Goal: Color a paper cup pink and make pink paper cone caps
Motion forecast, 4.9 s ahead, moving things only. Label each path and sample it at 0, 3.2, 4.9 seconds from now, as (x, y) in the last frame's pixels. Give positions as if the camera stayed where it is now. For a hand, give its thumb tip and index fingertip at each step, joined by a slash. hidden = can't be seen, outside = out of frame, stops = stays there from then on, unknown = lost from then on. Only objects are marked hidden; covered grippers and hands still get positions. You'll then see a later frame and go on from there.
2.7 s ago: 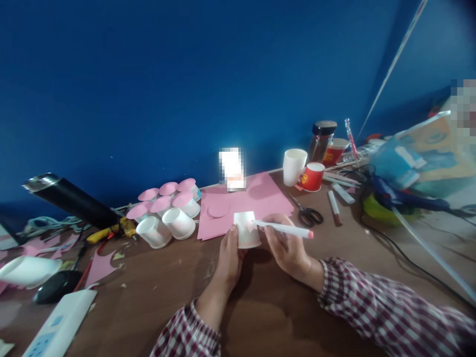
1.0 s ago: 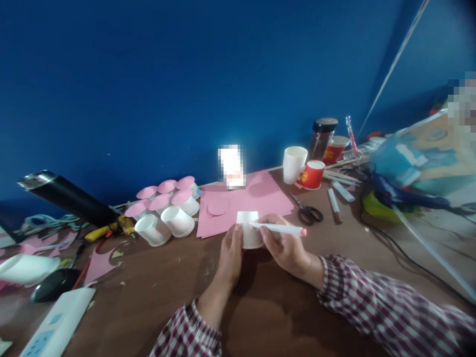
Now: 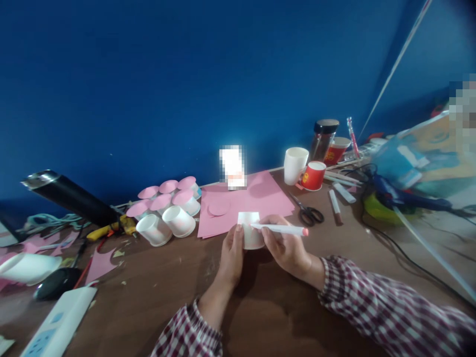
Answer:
right hand: (263, 229)/(260, 228) (259, 233)/(258, 221) (266, 226)/(261, 216)

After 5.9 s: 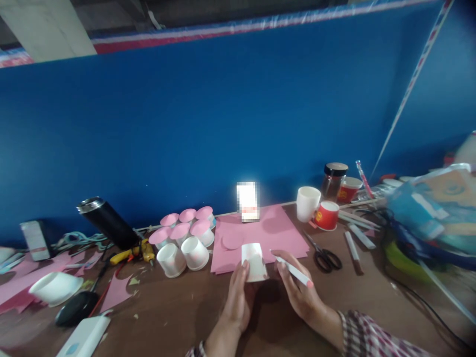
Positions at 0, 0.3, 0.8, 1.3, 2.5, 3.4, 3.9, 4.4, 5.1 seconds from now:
white paper cup with pink coloring: (254, 262) (254, 262) (256, 263) (258, 266) stops
left hand: (248, 262)/(256, 258) (248, 260)/(260, 258) (250, 261)/(263, 259) stops
right hand: (280, 262)/(273, 255) (285, 265)/(277, 258) (278, 273)/(276, 269) (278, 272)/(275, 267) (278, 270)/(275, 266) (278, 270)/(275, 268) (278, 270)/(275, 268) (277, 270)/(275, 269) (280, 268)/(277, 265)

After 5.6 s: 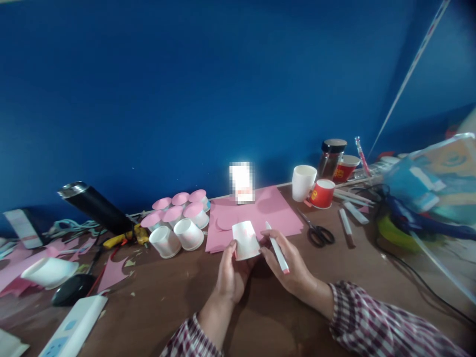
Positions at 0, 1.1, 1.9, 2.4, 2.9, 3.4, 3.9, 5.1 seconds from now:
white paper cup with pink coloring: (246, 240) (247, 231) (258, 239) (262, 234) (261, 235) (248, 228) (254, 228) hidden
white marker with pink end: (277, 249) (279, 245) (284, 239) (289, 237) (287, 238) (279, 243) (280, 241) (274, 243)
left hand: (237, 238)/(250, 234) (240, 237)/(244, 231) (260, 255)/(243, 232) (250, 247)/(239, 233) (245, 240)/(250, 246) (243, 241)/(248, 238) (238, 232)/(243, 232) unknown
right hand: (264, 248)/(262, 238) (268, 242)/(265, 231) (271, 241)/(274, 223) (277, 234)/(280, 218) (273, 238)/(277, 218) (262, 252)/(267, 226) (264, 251)/(269, 227) (260, 252)/(263, 229)

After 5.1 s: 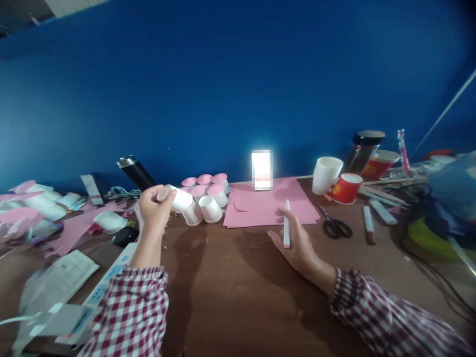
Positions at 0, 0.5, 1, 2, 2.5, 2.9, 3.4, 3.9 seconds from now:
white marker with pink end: (286, 225) (285, 225) (278, 224) (270, 228) (272, 231) stops
pink marker cap: hidden hidden hidden hidden hidden (325, 197) (291, 215) (290, 220)
right hand: (272, 232)/(278, 211) (272, 232)/(276, 212) (262, 247)/(275, 207) (299, 224)/(294, 210) (330, 199)/(325, 199) (325, 198)/(324, 199) (291, 216)/(289, 214) (293, 213)/(292, 214)

